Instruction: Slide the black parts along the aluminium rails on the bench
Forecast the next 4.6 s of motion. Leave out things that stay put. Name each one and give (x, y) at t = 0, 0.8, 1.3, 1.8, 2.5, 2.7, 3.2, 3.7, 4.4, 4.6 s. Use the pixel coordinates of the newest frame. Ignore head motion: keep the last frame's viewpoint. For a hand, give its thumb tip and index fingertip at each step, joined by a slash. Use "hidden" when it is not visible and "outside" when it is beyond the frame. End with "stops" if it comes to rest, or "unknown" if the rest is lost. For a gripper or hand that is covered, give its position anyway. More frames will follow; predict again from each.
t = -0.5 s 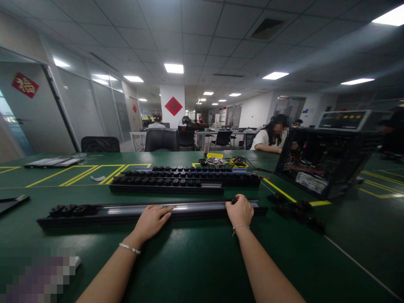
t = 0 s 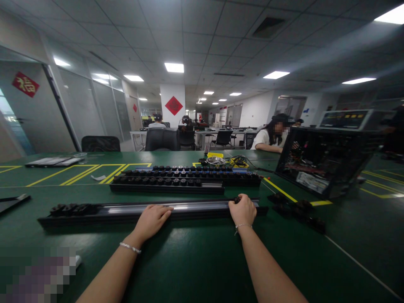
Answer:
black plastic slider part: (238, 200) (242, 200) (244, 200) (248, 200) (254, 201) (256, 201) (260, 201) (264, 201) (271, 203) (272, 203)
right hand: (235, 202)/(239, 197) (238, 202)/(243, 197) (239, 202)/(243, 198) (243, 201)/(248, 197) (250, 201)/(254, 198) (251, 201)/(257, 198) (255, 201)/(260, 197) (258, 200)/(265, 198) (264, 200)/(270, 200) (265, 201)/(271, 200)

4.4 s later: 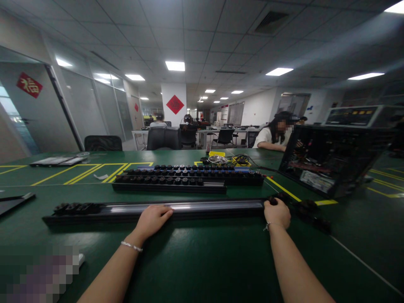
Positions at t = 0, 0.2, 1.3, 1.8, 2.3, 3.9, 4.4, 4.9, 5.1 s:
black plastic slider part: (274, 202) (275, 202) (286, 208) (290, 212) (290, 212) (290, 212) (296, 213) (301, 212) (305, 214)
black plastic slider part: (93, 208) (93, 208) (93, 208) (92, 209) (89, 209) (104, 207) (105, 206) stops
black plastic slider part: (321, 223) (321, 223) (321, 223) (321, 223) (321, 223) (321, 223) (321, 223) (328, 229) (335, 235)
left hand: (173, 211)/(173, 213) (171, 209)/(171, 214) (122, 201)/(112, 198) (106, 206)/(91, 204) (96, 208)/(84, 205) (110, 208)/(103, 210) (111, 208)/(103, 207) unknown
right hand: (268, 200)/(274, 199) (268, 200)/(275, 199) (279, 211)/(280, 205) (247, 202)/(244, 198) (247, 203)/(245, 203) (248, 203)/(245, 201) (269, 203)/(271, 201) (269, 202)/(265, 206) (271, 201)/(266, 202)

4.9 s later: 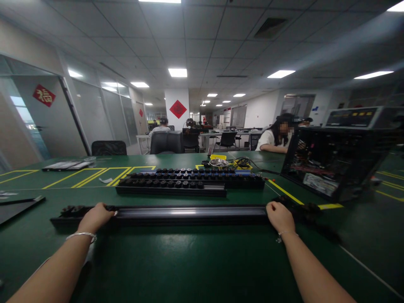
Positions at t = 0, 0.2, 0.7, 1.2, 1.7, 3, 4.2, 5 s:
black plastic slider part: (301, 216) (306, 218) stops
black plastic slider part: (110, 208) (110, 207) (113, 208) (119, 208) (124, 208) (133, 208) (141, 208) (144, 208)
black plastic slider part: (331, 234) (338, 240) (343, 244) stops
right hand: (270, 206)/(266, 209) (272, 205)/(267, 206) (265, 202)/(260, 202) stops

